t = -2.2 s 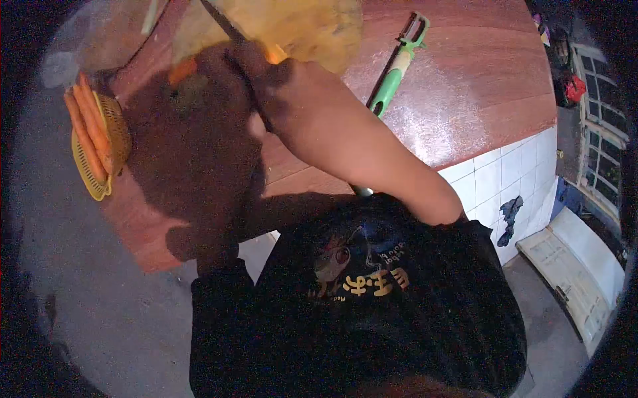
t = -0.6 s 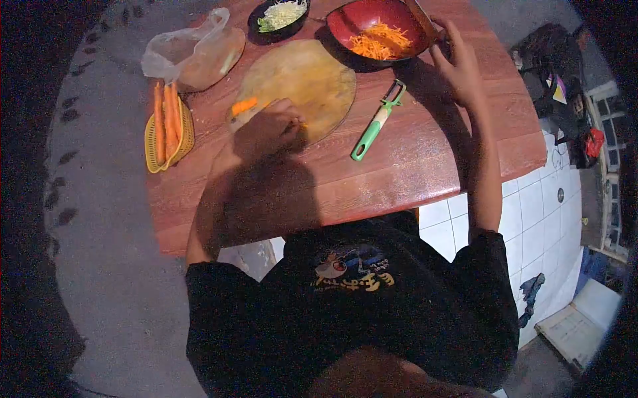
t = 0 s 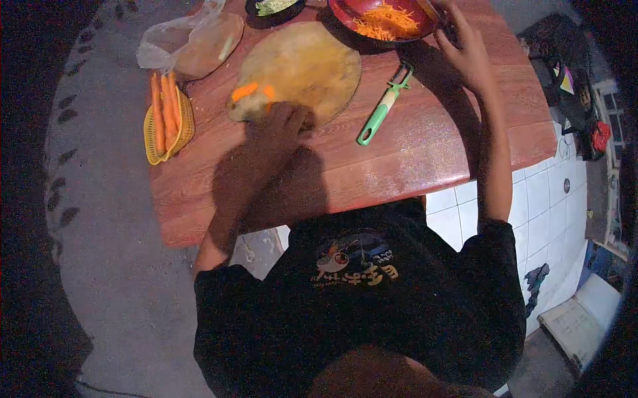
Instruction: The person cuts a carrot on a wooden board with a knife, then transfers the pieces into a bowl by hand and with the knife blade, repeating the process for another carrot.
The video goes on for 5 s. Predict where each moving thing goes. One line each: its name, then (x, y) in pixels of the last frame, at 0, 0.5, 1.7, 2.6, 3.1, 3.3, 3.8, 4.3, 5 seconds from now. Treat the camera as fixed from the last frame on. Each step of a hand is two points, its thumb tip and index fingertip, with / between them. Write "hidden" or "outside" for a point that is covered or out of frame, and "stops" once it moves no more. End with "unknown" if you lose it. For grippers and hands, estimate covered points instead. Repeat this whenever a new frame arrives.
large steel kitchen knife: (429, 10) (421, 4) outside outside outside stops
red square bowl: (384, 16) (385, 12) (404, 7) stops
left hand: (304, 135)/(305, 110) (292, 100)/(298, 92) outside (367, 2)/(373, 4) (369, 3)/(370, 6) (377, 8)/(371, 6) (384, 11)/(378, 11) (380, 12)/(380, 11) (378, 8)/(380, 10)
right hand: (441, 28)/(437, 4) (432, 30)/outside (451, 26)/outside (449, 28)/outside (447, 32)/outside (447, 30)/outside (449, 32)/outside (447, 33)/outside (445, 31)/outside

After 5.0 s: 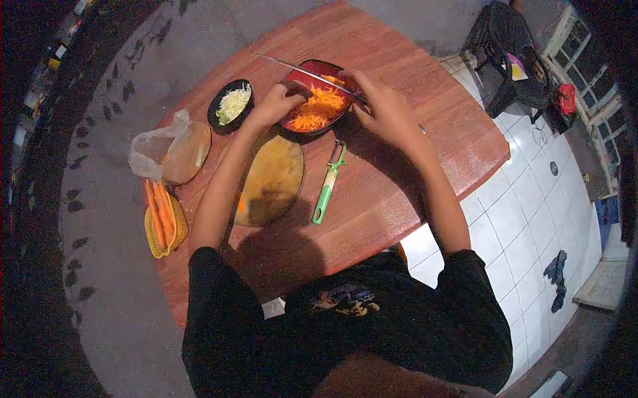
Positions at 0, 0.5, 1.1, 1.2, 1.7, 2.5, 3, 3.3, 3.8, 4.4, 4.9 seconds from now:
left hand: (304, 99)/(308, 98) (299, 88)/(305, 92) (288, 82)/(289, 83) (286, 82)/(287, 83) (294, 88)/(287, 72) (295, 82)/(297, 78) (292, 84)/(299, 81) (294, 86)/(298, 79) (295, 90)/(289, 71) (294, 92)/(304, 81) (290, 86)/(293, 75)

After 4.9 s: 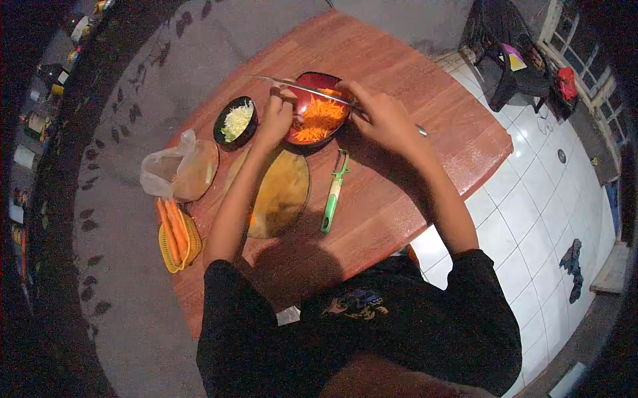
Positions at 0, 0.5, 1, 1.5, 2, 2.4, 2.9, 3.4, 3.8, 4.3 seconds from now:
large steel kitchen knife: (324, 96) (326, 96) (326, 96) (316, 97) (311, 101) (311, 103) (316, 102) (313, 113) (309, 138) (305, 162)
left hand: (289, 100)/(291, 89) (290, 99)/(289, 86) (292, 106)/(292, 83) (294, 106)/(293, 79) (291, 112)/(295, 79) (296, 105)/(291, 77) (292, 106)/(287, 74) (272, 90)/(276, 77) (315, 122)/(319, 110) (302, 102)/(301, 100)
right hand: (352, 114)/(343, 85) (353, 112)/(344, 85) (353, 113)/(344, 86) (353, 119)/(342, 96) (349, 122)/(337, 96) (352, 120)/(340, 98) (353, 119)/(342, 95) (355, 126)/(338, 106) (348, 130)/(330, 123) (339, 152)/(324, 150)

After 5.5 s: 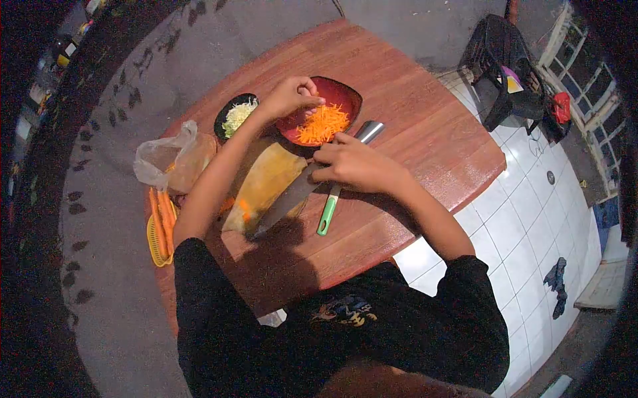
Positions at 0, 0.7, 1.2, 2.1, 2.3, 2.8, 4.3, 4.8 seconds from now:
large steel kitchen knife: (304, 186) (303, 187) (302, 188) (302, 190) (300, 190) (300, 191) (300, 202) (300, 206)
left hand: (323, 100)/(314, 99) (318, 95)/(315, 99) (317, 93)/(316, 95) (308, 88)/(305, 99) (322, 96)/(321, 104) (327, 121)/(330, 103) (332, 110)/(331, 106) (328, 112)/(346, 91)
right hand: (329, 179)/(316, 178) (329, 180)/(318, 177) (328, 180)/(314, 179) (329, 182)/(319, 178) (329, 182)/(320, 178) (330, 186)/(319, 182) (329, 194)/(315, 191) (320, 201)/(312, 195)

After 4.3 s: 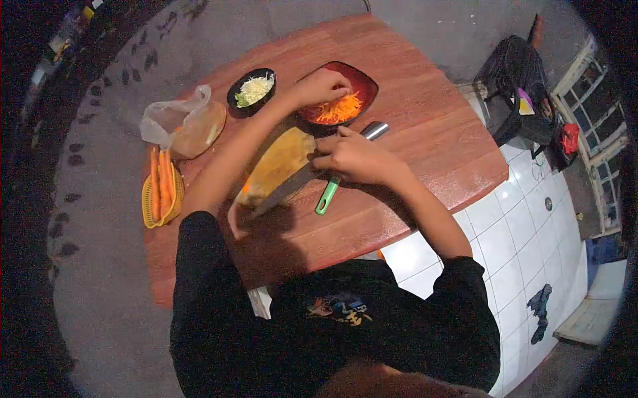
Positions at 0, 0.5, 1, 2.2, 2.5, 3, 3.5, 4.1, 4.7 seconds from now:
large steel kitchen knife: (303, 177) (302, 182) (299, 184) (282, 150) (297, 151) (293, 165) (293, 167) stops
short carrot slice: hidden hidden hidden (219, 177) (221, 179) (224, 186) (219, 192) (233, 196) (229, 191)
left hand: (347, 95)/(347, 91) (343, 97)/(364, 78) (288, 103)/(292, 88) (222, 179)/(218, 168) (211, 184)/(209, 169) (221, 191)/(216, 171) (224, 194)/(218, 171) (241, 195)/(233, 171) (233, 185)/(219, 162)
right hand: (333, 174)/(320, 168) (323, 180)/(316, 172) (326, 179)/(313, 169) (315, 173)/(296, 150) (310, 169)/(304, 149) (304, 178)/(295, 159) (302, 178)/(295, 162) stops

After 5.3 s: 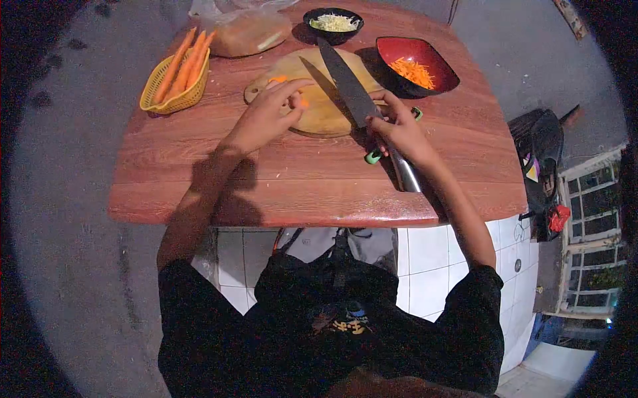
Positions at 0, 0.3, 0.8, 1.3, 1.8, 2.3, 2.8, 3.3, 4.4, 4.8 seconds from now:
large steel kitchen knife: (363, 106) (362, 108) (379, 94) (376, 97) (355, 100) (346, 93) (331, 79) (332, 76) (329, 85) (328, 87)
short carrot slice: (302, 103) (266, 105) stops
flat carrot slice: (296, 89) (296, 89) (308, 88) (319, 87) (327, 90) (329, 87) hidden hidden hidden hidden
left hand: (298, 111)/(310, 85) (289, 91)/(312, 72) (306, 82)/(319, 64) (311, 86)/(326, 65) (320, 97)/(333, 68) (326, 93)/(330, 59) (323, 98)/(320, 63) (326, 100)/(320, 65) (338, 90)/(333, 68) (337, 91)/(333, 70)
right hand: (368, 121)/(366, 101) (365, 121)/(364, 100) (380, 107)/(383, 88) (378, 111)/(380, 90) (360, 128)/(366, 94) (345, 123)/(356, 88) (344, 135)/(347, 83) (342, 134)/(343, 84) (325, 119)/(322, 103) (321, 113)/(318, 100)

